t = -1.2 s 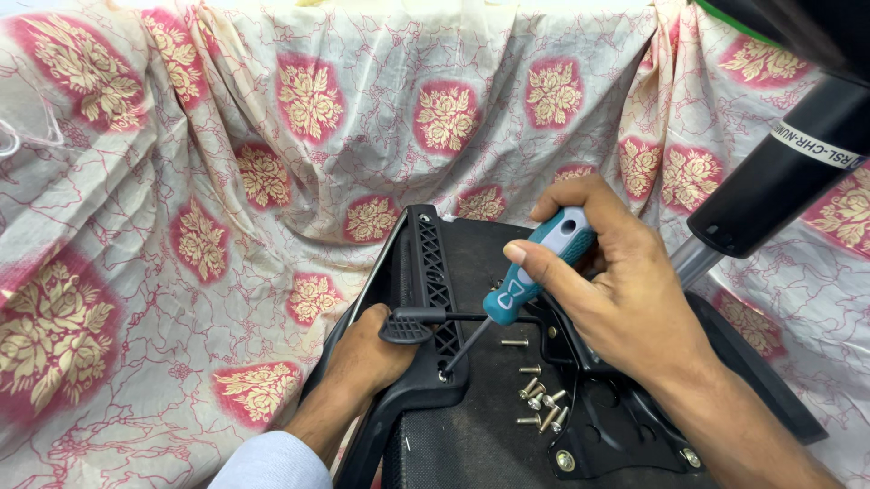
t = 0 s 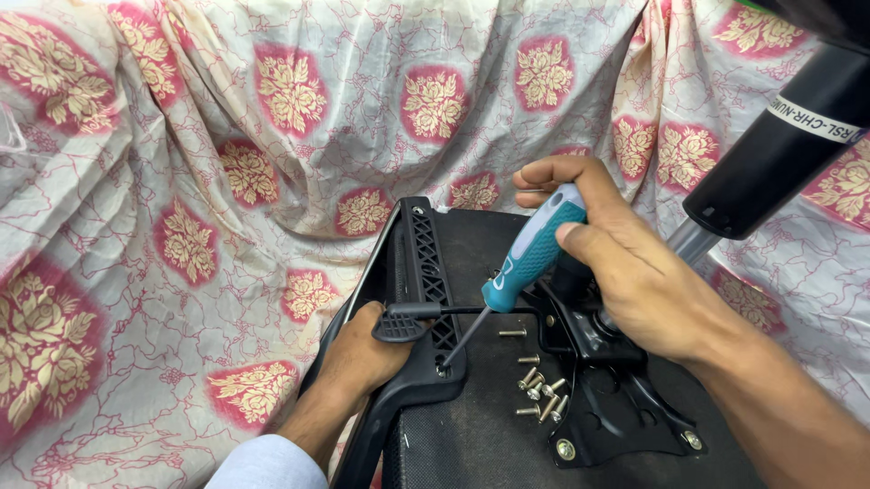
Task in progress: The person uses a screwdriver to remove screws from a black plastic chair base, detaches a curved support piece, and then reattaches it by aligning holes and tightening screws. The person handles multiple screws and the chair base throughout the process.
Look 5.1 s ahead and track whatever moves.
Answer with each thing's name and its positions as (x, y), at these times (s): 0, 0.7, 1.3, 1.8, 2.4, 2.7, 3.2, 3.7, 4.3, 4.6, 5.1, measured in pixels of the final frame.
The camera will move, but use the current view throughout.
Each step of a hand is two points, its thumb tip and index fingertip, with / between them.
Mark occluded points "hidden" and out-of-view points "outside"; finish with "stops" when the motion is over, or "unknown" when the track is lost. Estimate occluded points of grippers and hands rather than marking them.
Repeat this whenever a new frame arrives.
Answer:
teal and grey screwdriver: (519, 268) (518, 272) (519, 272) (524, 277) (522, 235) (506, 234) (534, 270) (505, 228) (497, 225) (500, 231) (496, 233)
silver screw: (442, 369) (449, 372) (446, 381) (451, 379) (428, 353) (430, 352) (428, 345) (429, 343) (426, 347) (431, 356) (431, 353)
left hand: (429, 319)/(396, 332) (442, 346)/(427, 336) (413, 359)/(425, 384) (417, 362)/(411, 367) (403, 319)/(383, 320) (411, 319)/(363, 273) (417, 326)/(370, 296) (410, 328)/(363, 321) (410, 325)/(368, 324) (410, 330)/(365, 323) (410, 331)/(361, 322)
right hand: (536, 213)/(517, 172) (544, 249)/(533, 175) (538, 240)/(528, 182) (533, 251)/(530, 194) (536, 197)/(542, 122) (511, 203)/(515, 121) (568, 258)/(575, 184) (518, 182)/(524, 119) (552, 155)/(527, 121) (543, 159)/(525, 126) (534, 186)/(523, 127)

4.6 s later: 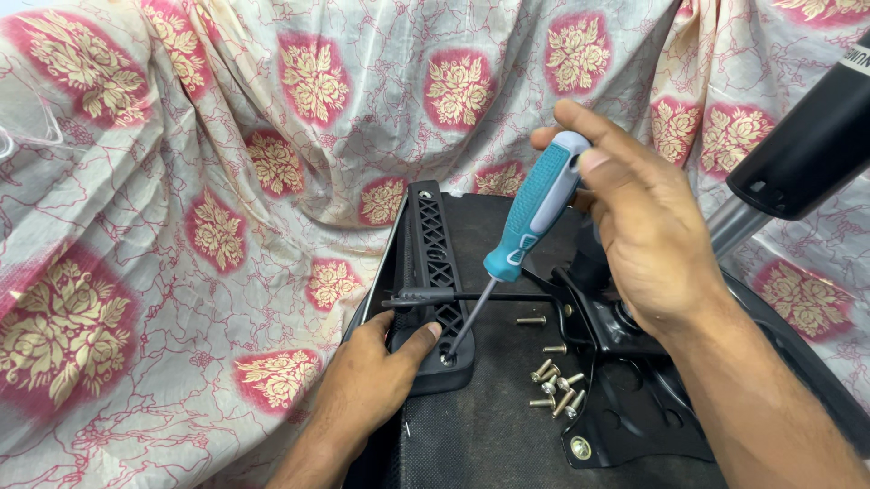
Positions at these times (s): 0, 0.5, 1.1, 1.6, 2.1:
teal and grey screwdriver: (523, 228) (517, 232) (521, 235) (511, 243) (512, 251)
silver screw: (446, 359) (444, 357) (442, 362) (429, 375) (430, 373)
left hand: (433, 327)/(389, 317) (432, 328)/(385, 316) (431, 330)/(383, 317) (427, 331)/(398, 332) (425, 331)/(404, 332)
right hand: (572, 150)/(554, 112) (559, 180)/(550, 114) (586, 166)/(558, 123) (571, 189)/(562, 135) (544, 176)/(543, 132)

